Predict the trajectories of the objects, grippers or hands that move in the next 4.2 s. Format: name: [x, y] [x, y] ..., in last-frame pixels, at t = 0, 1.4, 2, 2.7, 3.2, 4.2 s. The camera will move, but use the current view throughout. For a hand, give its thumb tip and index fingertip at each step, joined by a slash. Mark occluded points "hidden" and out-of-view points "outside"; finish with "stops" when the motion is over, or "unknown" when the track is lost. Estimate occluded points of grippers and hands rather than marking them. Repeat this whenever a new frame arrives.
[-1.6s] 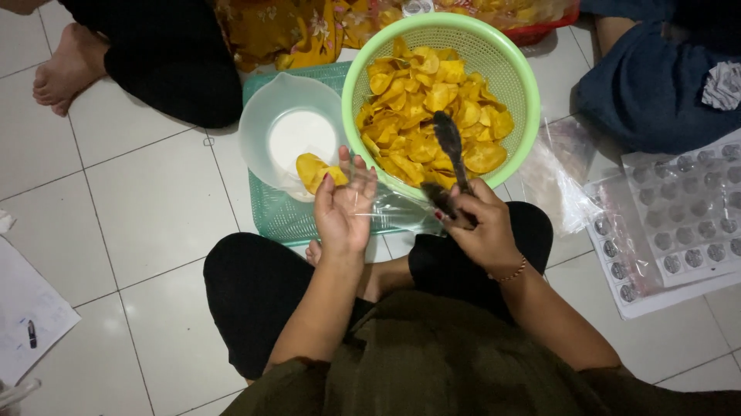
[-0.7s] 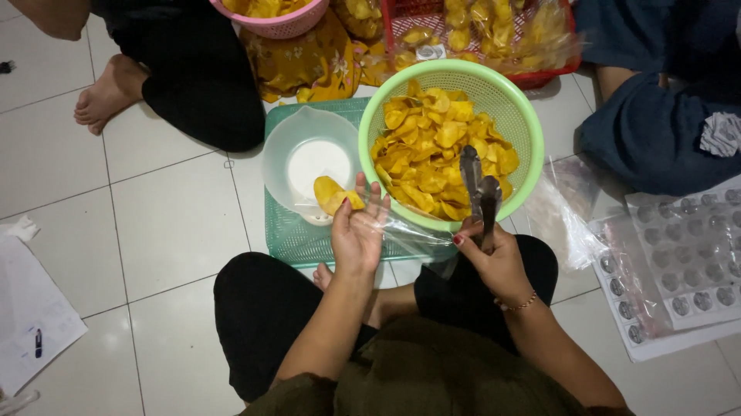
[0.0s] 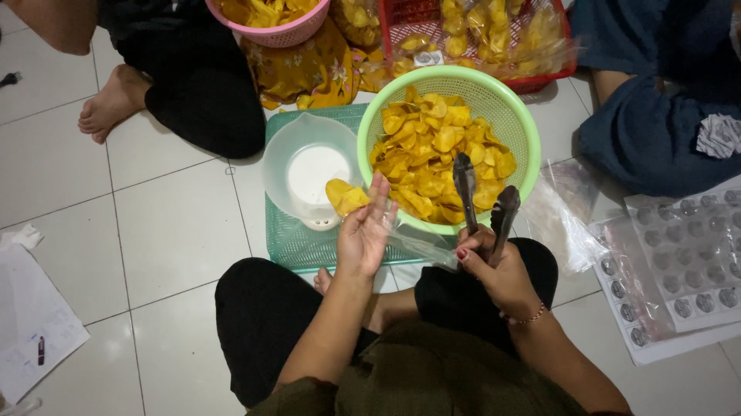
metal tongs: [485, 213] [477, 215] [493, 219] [495, 218] [498, 218] [523, 200]
clear plastic bag with chips: [376, 220] [368, 222] [370, 222] [372, 221] [372, 222] [357, 223]
left hand: [365, 210]/[369, 186] [330, 202]/[340, 188] [328, 202]/[340, 190] [333, 202]/[344, 188] [332, 202]/[345, 190] [317, 204]/[332, 190]
right hand: [458, 251]/[455, 251] [452, 248]/[455, 254] [524, 242]/[482, 223] [512, 226]/[482, 223] [508, 225]/[483, 219] [524, 223]/[529, 199]

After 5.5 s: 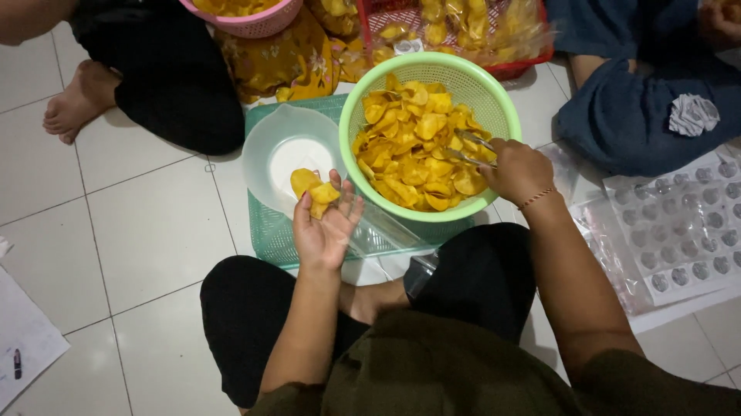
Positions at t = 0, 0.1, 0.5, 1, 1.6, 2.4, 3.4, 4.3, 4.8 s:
metal tongs: [486, 154] [489, 152] [504, 154] [475, 184] [486, 184] [441, 230] [435, 229] [416, 229] [417, 228]
clear plastic bag with chips: [344, 215] [345, 215] [346, 212] [345, 214] [330, 206] [355, 203] [366, 204] [368, 200] [368, 199]
round yellow chip: hidden hidden hidden [424, 161] [434, 160] [394, 215] [388, 210] [374, 202] [371, 199]
left hand: [304, 193]/[322, 177] [306, 193]/[324, 176] [307, 192]/[322, 173] [305, 192]/[323, 177] [281, 196]/[288, 176] [321, 194]/[324, 171] [343, 195]/[341, 171] [389, 207]/[383, 183] [395, 209]/[390, 190]
right hand: [481, 167]/[494, 148] [490, 166]/[498, 148] [509, 168]/[509, 150] [481, 194]/[477, 180] [498, 198]/[489, 181] [466, 245]/[448, 226] [452, 250]/[440, 227] [427, 250]/[417, 229] [428, 251]/[418, 230]

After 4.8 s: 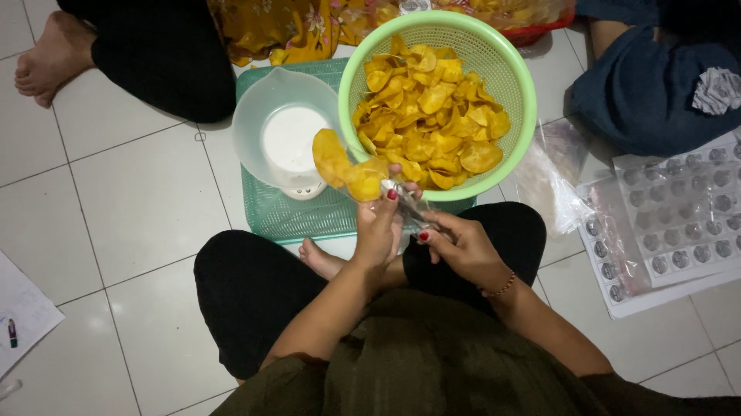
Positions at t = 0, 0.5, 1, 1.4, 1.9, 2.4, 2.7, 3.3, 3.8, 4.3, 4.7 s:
metal tongs: [416, 211] [431, 223] [460, 190] [480, 193] [488, 220] [417, 248] [421, 242] [426, 243] [425, 247] [421, 260] [485, 158]
clear plastic bag with chips: [364, 180] [335, 173] [362, 182] [356, 187] [351, 188] [360, 196] [361, 196] [360, 196] [361, 196] [354, 194] [320, 185]
round yellow chip: [367, 180] [322, 166] [353, 175] [342, 184] [340, 185] [356, 191] [356, 191] [358, 194] [360, 194] [350, 193] [307, 181]
left hand: [393, 191]/[387, 171] [323, 174]/[330, 156] [360, 181]/[362, 158] [315, 172]/[332, 160] [314, 171]/[327, 162] [337, 174]/[344, 175] [339, 176]/[345, 174] [343, 182]/[343, 181] [347, 185]/[344, 178] [336, 180]/[334, 175] [287, 170]/[289, 160]
right hand: [426, 235]/[417, 213] [446, 243]/[433, 223] [432, 212]/[443, 171] [452, 221]/[457, 173] [457, 223]/[465, 177] [433, 240]/[409, 207] [432, 241]/[411, 207] [435, 231]/[419, 203] [431, 232]/[418, 203] [428, 245]/[406, 222] [471, 199]/[486, 153]

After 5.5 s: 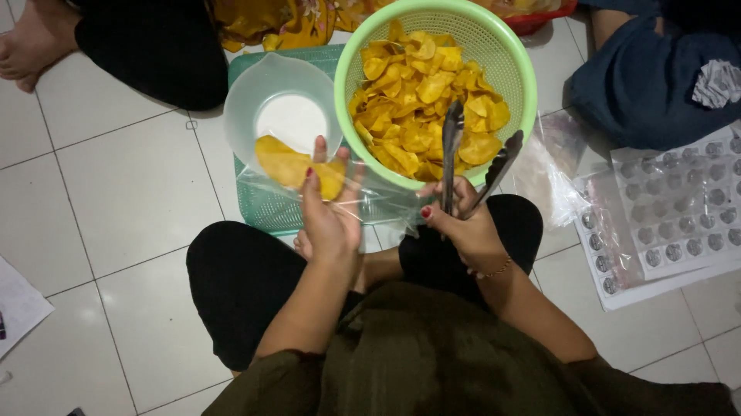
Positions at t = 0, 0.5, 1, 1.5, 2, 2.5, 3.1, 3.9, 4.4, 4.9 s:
metal tongs: [468, 177] [460, 179] [458, 178] [471, 183] [503, 179] [519, 178] [516, 158] [466, 160] [436, 146] [433, 126]
clear plastic bag with chips: [331, 183] [352, 186] [352, 193] [346, 181] [332, 179] [337, 174] [337, 180] [338, 184] stops
round yellow chip: [329, 180] [364, 192] [365, 198] [345, 179] [329, 175] hidden hidden hidden hidden hidden
left hand: [312, 176]/[305, 154] [345, 185]/[336, 155] [348, 192]/[328, 160] [323, 170]/[317, 147] [309, 168]/[304, 148] [302, 160]/[316, 147] [310, 164]/[323, 156] [312, 164]/[328, 153] stops
right hand: [424, 207]/[436, 193] [424, 213]/[427, 192] [422, 212]/[428, 196] [432, 217]/[436, 193] [447, 209]/[468, 179] [470, 197]/[480, 176] [533, 175]/[509, 147] [471, 183]/[479, 156] [447, 161]/[448, 140] [442, 144]/[450, 113]

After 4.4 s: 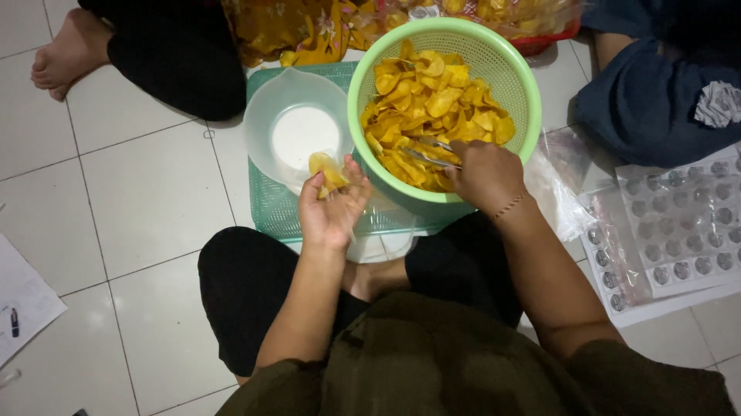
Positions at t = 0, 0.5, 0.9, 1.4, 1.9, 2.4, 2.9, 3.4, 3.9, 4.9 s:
metal tongs: [442, 156] [439, 137] [438, 146] [487, 154] [462, 151] [445, 143] [445, 140] [473, 155] [468, 166] [484, 158]
right hand: [452, 170]/[454, 151] [448, 154]/[456, 125] [453, 163]/[452, 143] [495, 176]/[501, 153] [473, 174]/[479, 155] [453, 162]/[458, 139] [454, 157]/[454, 137] [486, 179]/[489, 153] [480, 190]/[485, 165] [498, 177]/[503, 154]

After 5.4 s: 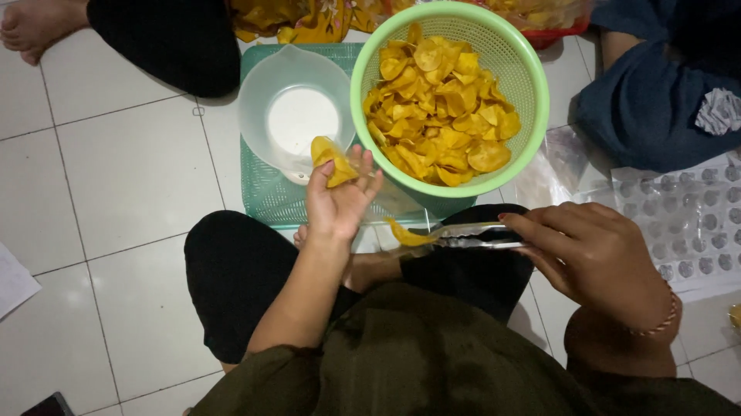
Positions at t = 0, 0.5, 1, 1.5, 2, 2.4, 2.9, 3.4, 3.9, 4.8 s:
metal tongs: [484, 236] [460, 214] [444, 204] [432, 194] [501, 185] [518, 165] [504, 167] [520, 164] [520, 171] hidden
clear plastic bag with chips: [355, 185] [372, 189] [371, 185] [367, 182] [344, 173] [326, 143] [301, 112] [285, 117] stops
curled yellow chip: [408, 236] [388, 209] [382, 196] [371, 184] hidden hidden hidden hidden hidden hidden
left hand: [332, 166]/[339, 153] [359, 175]/[366, 157] [368, 180]/[362, 157] [363, 180]/[353, 157] [325, 165]/[323, 147] [310, 126]/[321, 122] [288, 111]/[281, 108] [255, 135]/[228, 112] [217, 233]/[187, 207] [73, 391]/[120, 320]
right hand: [529, 245]/[509, 218] [491, 224]/[479, 199] [473, 207]/[463, 189] [459, 203]/[447, 179] [495, 227]/[500, 174] [528, 206]/[503, 183] [516, 209]/[498, 207] [532, 205]/[506, 195] [543, 207]/[506, 200] [437, 141]/[424, 151]

